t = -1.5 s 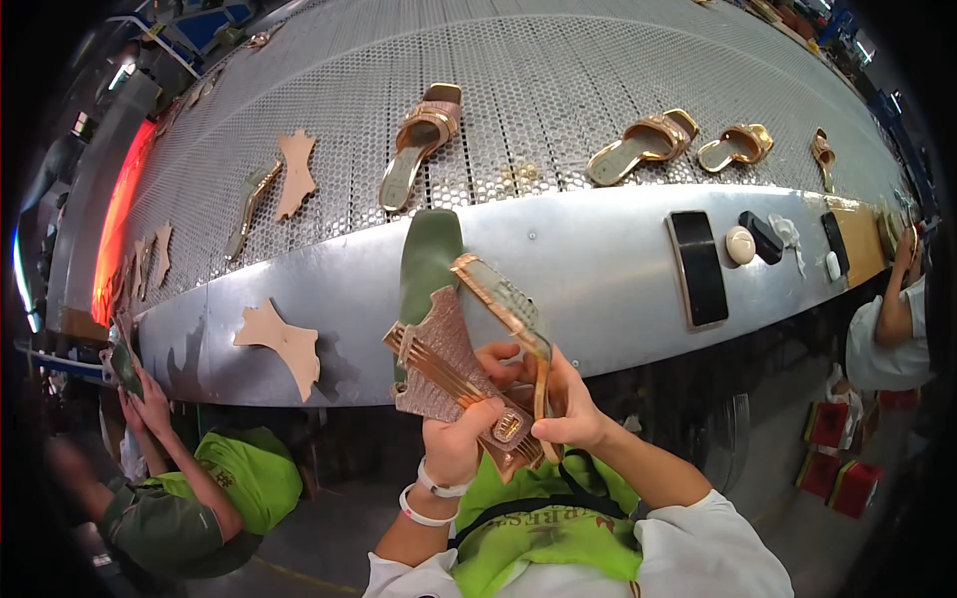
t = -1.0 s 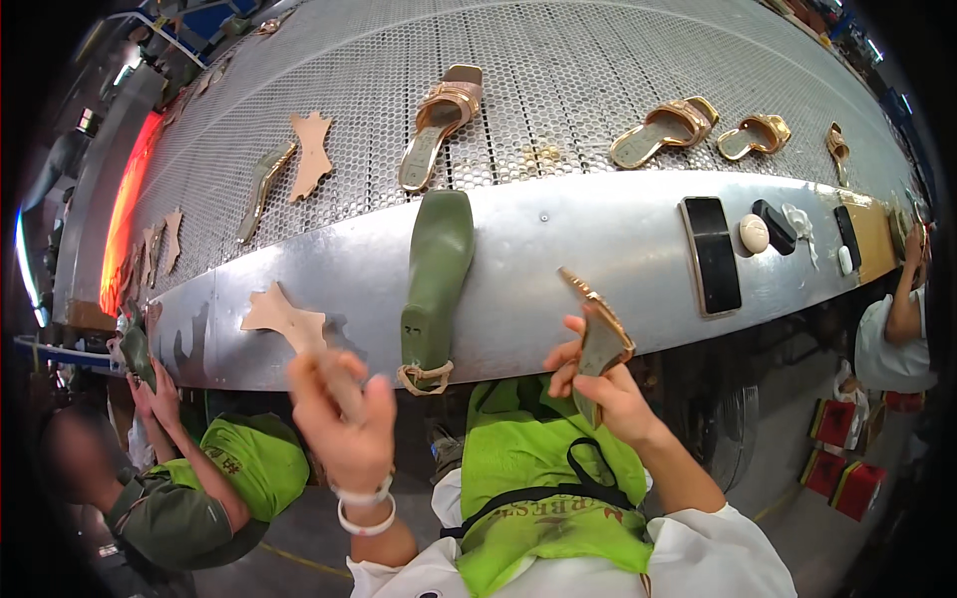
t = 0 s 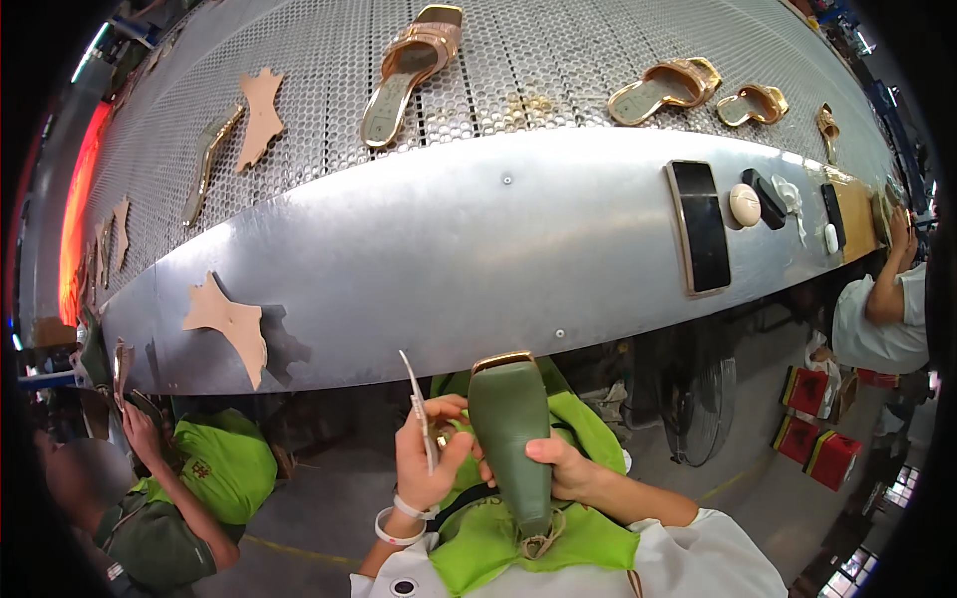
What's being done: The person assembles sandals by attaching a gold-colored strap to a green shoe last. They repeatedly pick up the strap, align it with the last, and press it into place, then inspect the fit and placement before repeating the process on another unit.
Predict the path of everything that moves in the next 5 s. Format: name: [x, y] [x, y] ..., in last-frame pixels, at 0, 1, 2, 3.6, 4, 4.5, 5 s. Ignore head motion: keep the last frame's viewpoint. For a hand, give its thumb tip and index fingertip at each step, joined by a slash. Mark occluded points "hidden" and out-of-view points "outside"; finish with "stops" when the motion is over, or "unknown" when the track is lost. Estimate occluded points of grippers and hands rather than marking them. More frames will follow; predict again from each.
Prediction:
green shoe last: [513, 441] [482, 441] [453, 458] [410, 460] [399, 462] [388, 464] [379, 465]
glittery gold strap with buckle: [420, 411] [411, 396] [390, 399] [354, 404] [346, 405] [337, 405] [328, 405]
gold-edged sandal sole: [504, 363] [467, 367] hidden hidden hidden [353, 387] hidden
left hand: [464, 431]/[451, 412] [458, 417]/[437, 411] [438, 420]/[418, 413] [401, 427]/[385, 417] [391, 428]/[376, 417] [383, 428]/[367, 419] [372, 430]/[357, 421]
right hand: [530, 441]/[481, 428] [498, 438]/[461, 431] [441, 397]/[433, 381] [396, 402]/[394, 388] [386, 403]/[383, 391] [374, 403]/[365, 389] [367, 391]/[371, 386]

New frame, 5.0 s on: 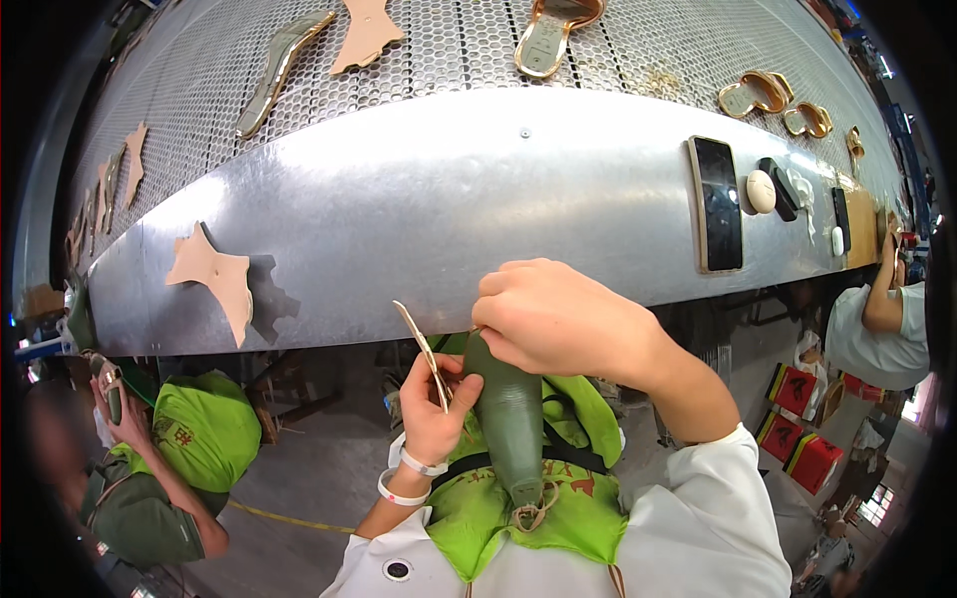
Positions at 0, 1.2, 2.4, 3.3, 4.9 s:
green shoe last: [508, 416] [478, 413] [421, 411] [424, 433] [361, 532]
glittery gold strap with buckle: [425, 353] [397, 358] [418, 447] [429, 412] [394, 509]
gold-edged sandal sole: hidden [463, 328] [414, 335] [406, 339] [351, 476]
left hand: [481, 379]/[459, 370] [449, 387]/[431, 374] [384, 454]/[370, 443] [368, 379]/[388, 377] [352, 437]/[348, 432]
right hand: [504, 331]/[505, 326] [459, 280]/[455, 273] [475, 446]/[483, 430] [467, 366]/[457, 361] [356, 497]/[388, 471]

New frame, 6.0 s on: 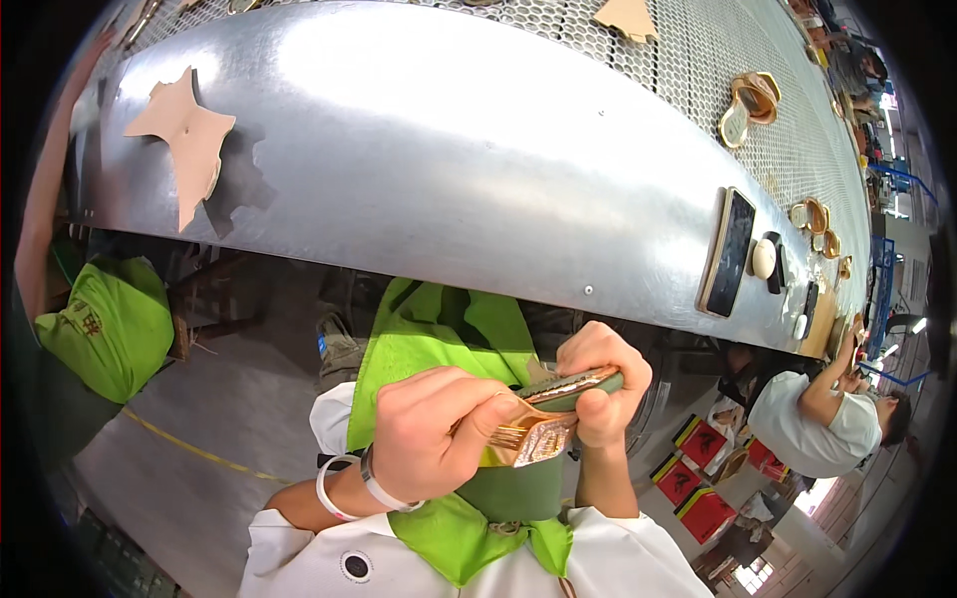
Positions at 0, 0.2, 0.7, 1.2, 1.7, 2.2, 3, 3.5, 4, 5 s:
green shoe last: [520, 471] [514, 473] [521, 493] [515, 469] [525, 467] [526, 469] [482, 436] [406, 465] [384, 481] [423, 434]
glittery gold strap with buckle: [529, 435] [526, 435] [497, 476] [518, 423] [544, 413] [551, 410] [507, 408] [398, 413] [354, 437] [368, 415]
gold-edged sandal sole: [550, 390] [550, 388] [536, 429] [553, 386] [563, 388] [563, 390] [510, 361] [395, 380] [377, 404] [440, 416]
left hand: [509, 396]/[503, 397] [509, 397]/[500, 398] [519, 450]/[479, 442] [500, 456]/[507, 388] [499, 445]/[495, 433] [511, 426]/[506, 432] [480, 478]/[479, 400] [376, 475]/[419, 404] [354, 463]/[402, 401] [310, 370]/[391, 346]
right hand: [578, 398]/[568, 363] [579, 407]/[567, 372] [568, 468]/[557, 409] [590, 419]/[542, 348] [619, 396]/[582, 356] [631, 393]/[601, 373] [479, 405]/[500, 323] [477, 438]/[478, 417] [418, 452]/[432, 442] [525, 425]/[463, 364]

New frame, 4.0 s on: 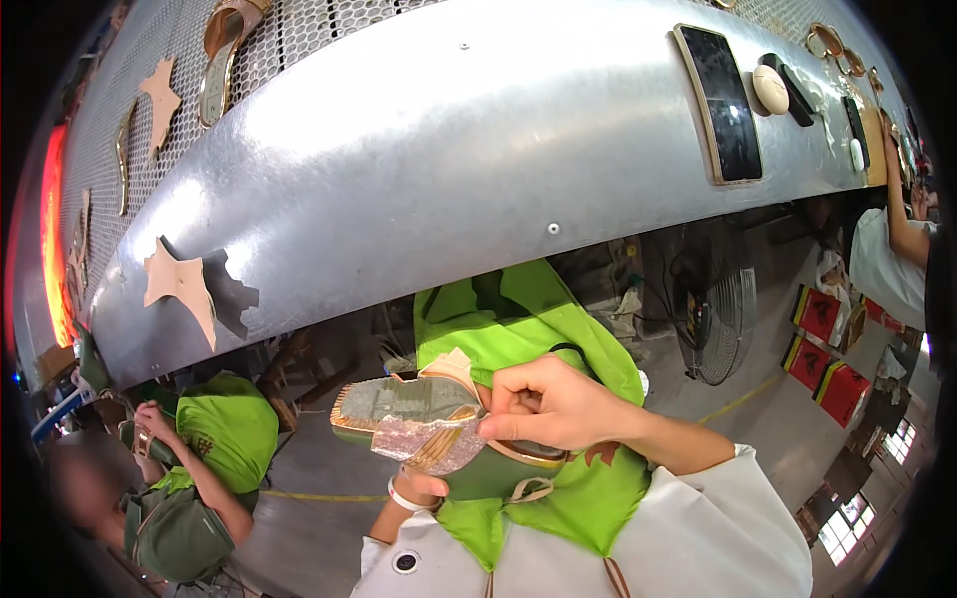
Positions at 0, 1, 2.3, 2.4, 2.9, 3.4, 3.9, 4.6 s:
green shoe last: [471, 466] [459, 427] [478, 409] [480, 410] [494, 400] [498, 392] stops
glittery gold strap with buckle: [431, 437] [430, 412] [481, 395] [481, 399] [485, 392] stops
gold-edged sandal sole: [434, 404] [484, 388] [532, 380] [533, 384] [533, 376] [530, 372] stops
left hand: [440, 459]/[475, 387] [369, 396]/[431, 348] [437, 411]/[456, 333] [449, 425]/[458, 337] [471, 422]/[463, 330] [492, 419]/[453, 324] [514, 425]/[451, 325] [518, 432]/[454, 328]
right hand: [483, 434]/[497, 421] [553, 387]/[489, 343] [547, 414]/[512, 334] [550, 421]/[517, 338] [560, 427]/[517, 333] [552, 433]/[514, 326] [533, 447]/[521, 321] [558, 438]/[522, 322]

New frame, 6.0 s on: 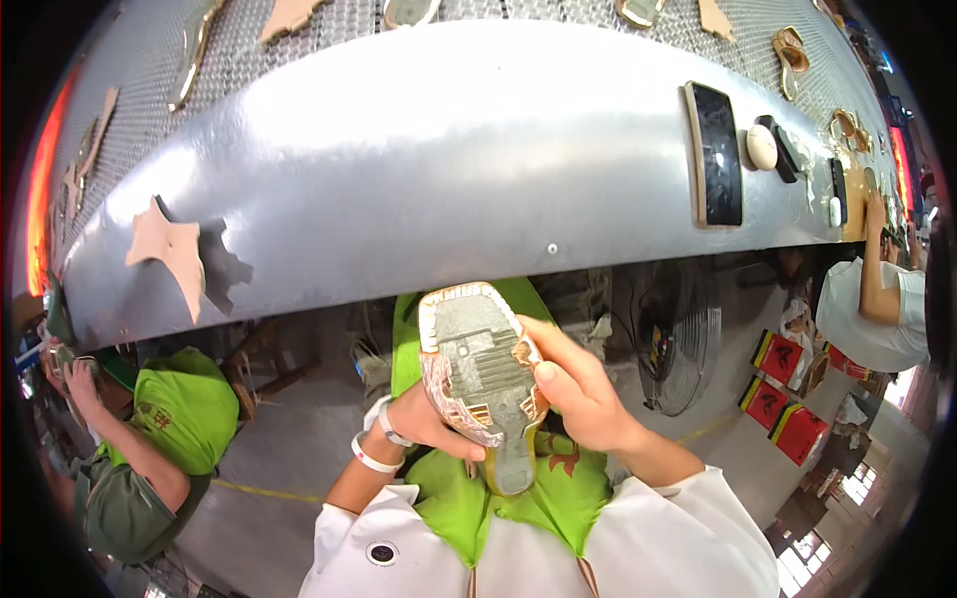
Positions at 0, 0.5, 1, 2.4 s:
green shoe last: [486, 396] [489, 340] [414, 333] [211, 170]
glittery gold strap with buckle: [453, 401] [473, 281] outside outside
gold-edged sandal sole: [487, 381] [489, 244] outside outside
gold strap with beige lining: [715, 18] [715, 18] hidden [224, 391]
gold-edged sandal sole: [641, 9] [641, 9] [641, 9] [491, 264]
left hand: [477, 457]/[505, 379] [520, 374]/[480, 294] [428, 394]/[381, 325] [207, 437]/[161, 400]
right hand: [532, 378]/[507, 322] [529, 380]/[550, 316] outside [443, 349]/[422, 234]

